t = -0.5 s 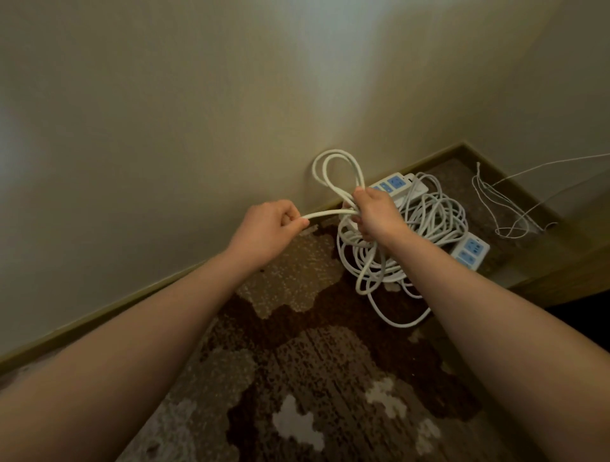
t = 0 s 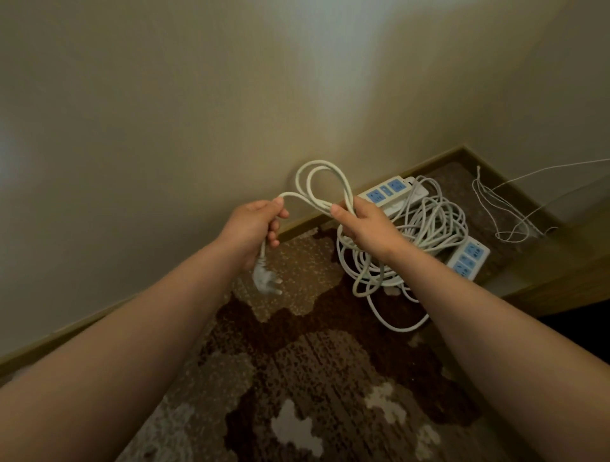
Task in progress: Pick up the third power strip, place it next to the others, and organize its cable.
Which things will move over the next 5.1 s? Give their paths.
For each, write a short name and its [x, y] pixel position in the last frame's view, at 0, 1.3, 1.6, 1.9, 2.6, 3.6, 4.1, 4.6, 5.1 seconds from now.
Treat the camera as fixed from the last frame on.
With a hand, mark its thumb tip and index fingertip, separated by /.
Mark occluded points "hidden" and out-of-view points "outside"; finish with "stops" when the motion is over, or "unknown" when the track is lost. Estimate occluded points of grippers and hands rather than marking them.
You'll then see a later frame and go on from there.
white power strip cable with plug: [341, 211] [346, 224] [353, 223] [357, 220] [374, 220] [416, 215] [413, 221] [410, 224] [406, 224]
left hand: [281, 198]/[286, 214] [342, 188]/[323, 197] [341, 175]/[325, 183] [362, 181]/[351, 172] [385, 182]/[376, 175] [360, 212]/[372, 204] [379, 249]/[380, 205] [379, 240]/[378, 197] [341, 251]/[350, 216]
right hand: [331, 203]/[335, 216] [330, 221]/[326, 218] [340, 226]/[335, 227] [344, 225]/[344, 227] [365, 229]/[361, 226] [425, 205]/[425, 211] [418, 218]/[433, 216] [416, 229]/[426, 208] [406, 218]/[426, 208]

